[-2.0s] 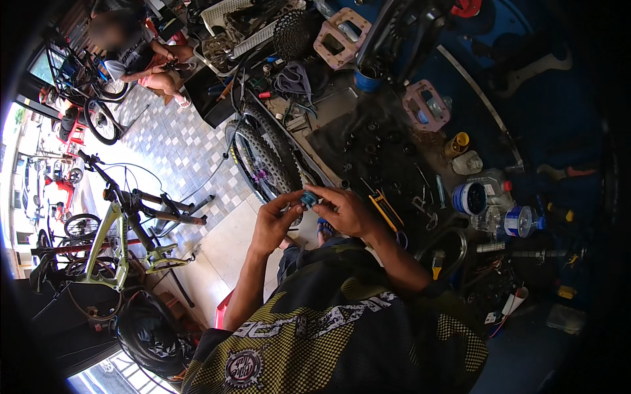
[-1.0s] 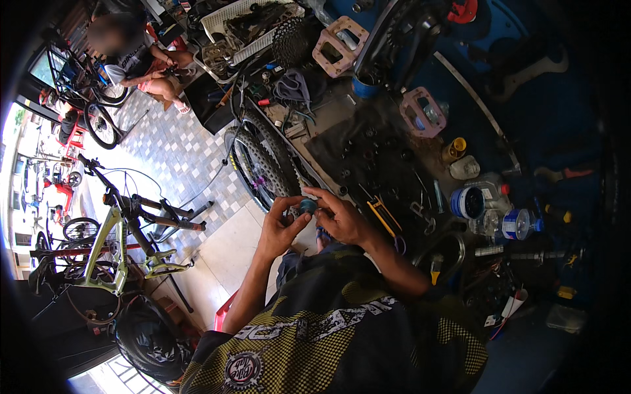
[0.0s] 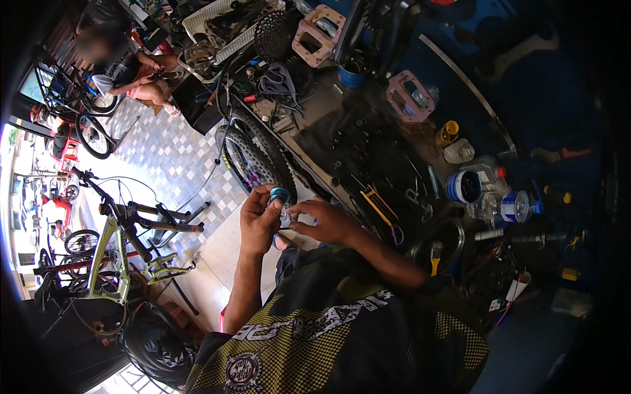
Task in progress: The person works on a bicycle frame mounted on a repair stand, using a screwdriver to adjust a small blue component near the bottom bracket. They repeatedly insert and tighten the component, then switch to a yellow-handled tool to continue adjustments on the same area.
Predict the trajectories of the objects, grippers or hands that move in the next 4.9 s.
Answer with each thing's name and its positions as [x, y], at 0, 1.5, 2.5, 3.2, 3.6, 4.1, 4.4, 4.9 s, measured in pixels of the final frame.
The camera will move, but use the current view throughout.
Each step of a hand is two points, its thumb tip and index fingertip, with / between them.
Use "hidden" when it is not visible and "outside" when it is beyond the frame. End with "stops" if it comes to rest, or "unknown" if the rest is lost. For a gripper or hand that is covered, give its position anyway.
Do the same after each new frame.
blue bearing press cup: [278, 197] [278, 201] [292, 199] [296, 210] [295, 217] [274, 223] [244, 228] [207, 221]
blue press cup with bolt: [280, 193] [284, 199] [298, 197] [299, 207] [299, 214] [277, 220] [244, 224] [206, 217]
long metal hex key: hidden [333, 192] [332, 179] [309, 187] [308, 187] [278, 196] [243, 200] [231, 151]
left hand: [279, 202]/[276, 191] [269, 204]/[280, 185] [297, 210]/[290, 186] [296, 217]/[295, 195] [293, 227]/[293, 204] [276, 232]/[272, 211] [248, 237]/[243, 219] [211, 227]/[205, 212]
right hand: [293, 227]/[291, 213] [302, 207]/[294, 196] [308, 199]/[308, 191] [306, 208]/[308, 204] [304, 210]/[303, 207] [282, 215]/[281, 213] [248, 217]/[249, 217] [231, 162]/[235, 158]

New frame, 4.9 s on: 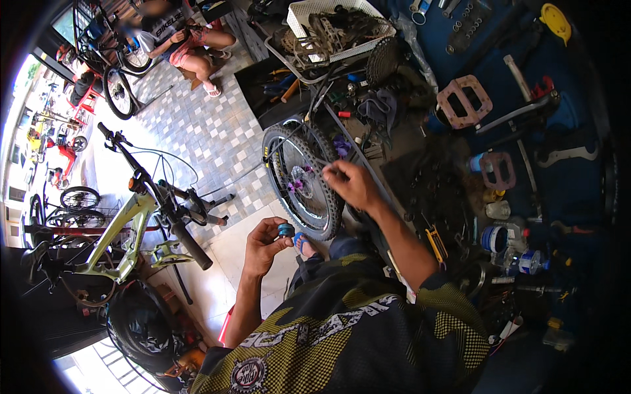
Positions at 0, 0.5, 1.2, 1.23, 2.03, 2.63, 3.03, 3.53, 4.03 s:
blue bearing press cup: [286, 232] [311, 208] [310, 201] [310, 201] [299, 189] [300, 208] [294, 227] [295, 251] [335, 289]
blue press cup with bolt: [286, 228] [310, 203] [310, 196] [309, 196] [305, 185] [303, 201] [292, 221] [298, 258] [338, 294]
long metal hex key: [327, 165] hidden hidden hidden [331, 157] [313, 170] [300, 181] [344, 224] [370, 261]
small dark metal sleeve: hidden hidden [380, 127] [383, 125] [336, 170] [326, 182] [300, 205] [289, 241] [332, 282]
left hand: [291, 240]/[284, 221] [316, 217]/[309, 198] [315, 212]/[309, 191] [314, 211]/[309, 190] [295, 198]/[297, 174] [302, 221]/[295, 180] [301, 237]/[292, 211] [305, 263]/[280, 235] [342, 297]/[321, 282]
right hand: [327, 177]/[328, 173] [397, 117]/[400, 111] [373, 130]/[384, 127] [375, 128]/[384, 124] [330, 187]/[319, 159] [317, 207]/[302, 180] [302, 222]/[290, 201] [340, 250]/[335, 231] [357, 288]/[359, 271]

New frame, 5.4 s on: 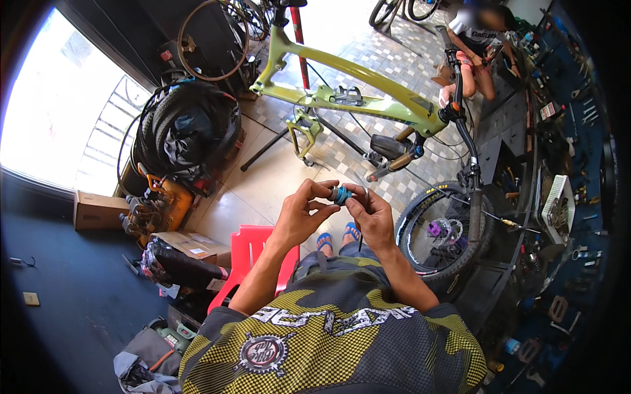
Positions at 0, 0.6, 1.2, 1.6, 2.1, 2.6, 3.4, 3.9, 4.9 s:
blue bearing press cup: [338, 195] [356, 182] [365, 180] [358, 169] [337, 162] [338, 182] [332, 186] [344, 185] [337, 171]
blue press cup with bolt: [345, 196] [362, 184] [368, 181] [362, 180] [354, 179] [359, 164] [344, 176] [356, 176] [364, 170]
long metal hex key: [364, 217] [379, 197] [380, 203] [375, 199] [370, 199] [375, 189] [360, 172] [368, 167] [379, 156]
small dark metal sleeve: [332, 193] [349, 182] [353, 167] [353, 170] [330, 144] [340, 162] [337, 174] [348, 174] hidden
left hand: [335, 208]/[327, 194] [353, 193]/[350, 172] [357, 176]/[352, 159] [371, 178]/[359, 154] [330, 146]/[331, 141] [332, 160]/[340, 159] [327, 168]/[335, 171] [341, 169]/[348, 171] [322, 145]/[338, 161]
right hand: [349, 202]/[345, 187] [364, 190]/[358, 173] [379, 182]/[363, 172] [369, 176]/[354, 174] [363, 177]/[348, 173] [365, 169]/[354, 159] [353, 185]/[342, 165] [360, 183]/[350, 162] [363, 182]/[363, 162]

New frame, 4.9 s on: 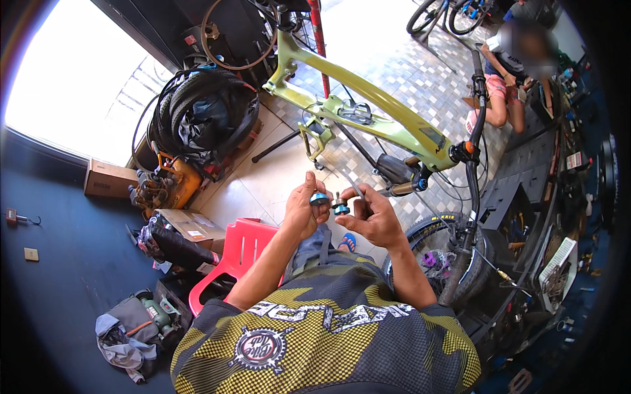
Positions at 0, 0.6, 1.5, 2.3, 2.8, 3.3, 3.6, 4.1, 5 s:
blue bearing press cup: [318, 200] [263, 145] [225, 86] [244, 96] hidden hidden hidden hidden hidden
blue press cup with bolt: [341, 208] [262, 151] hidden hidden [257, 107] [275, 98] stops
long metal hex key: [361, 196] [275, 138] [235, 102] [233, 119] [245, 125] [258, 116] [265, 111] [277, 103] [270, 99]
left hand: [307, 171]/[322, 189] [254, 124]/[266, 136] [223, 85]/[225, 78] [242, 100]/[247, 91] [261, 83]/[268, 77] [277, 78]/[293, 76] [283, 76]/[294, 78] [284, 80]/[293, 81] [284, 84]/[294, 85]
right hand: [337, 222]/[343, 200] [260, 161]/[266, 141] [231, 93]/[230, 96] [248, 100]/[247, 104] [255, 108]/[258, 112] [270, 97]/[273, 105] [273, 91]/[277, 101] [274, 89]/[275, 100] [275, 101]/[276, 103]

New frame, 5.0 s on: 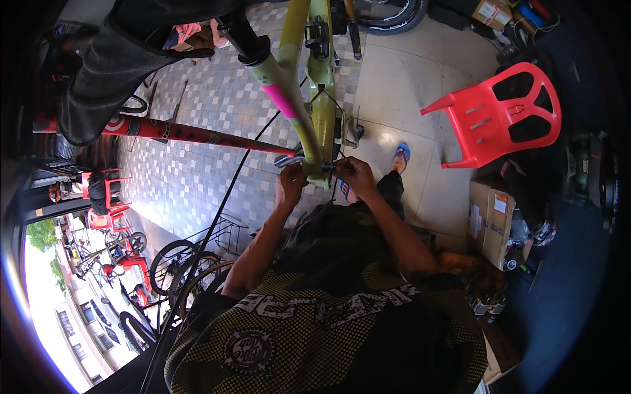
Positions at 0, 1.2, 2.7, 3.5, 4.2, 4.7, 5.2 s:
long metal hex key: [336, 177] [336, 179] [352, 164] stops
left hand: [306, 173]/[300, 165] [298, 163]/[301, 163] stops

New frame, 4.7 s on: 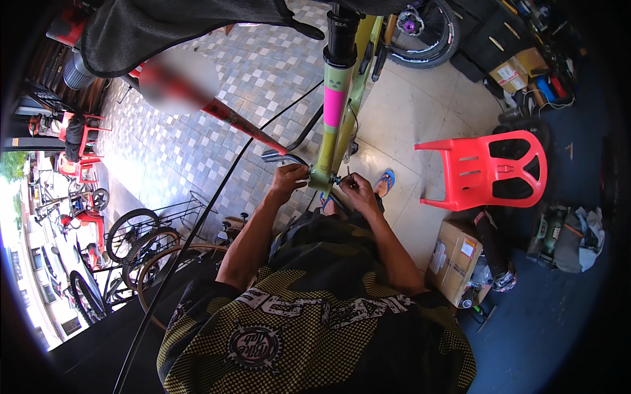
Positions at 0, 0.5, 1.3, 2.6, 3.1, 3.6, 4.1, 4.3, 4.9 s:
left hand: [305, 167]/[308, 168] [306, 167]/[308, 168] [331, 188]/[307, 166] [319, 182]/[306, 170] [303, 168]/[305, 169] stops

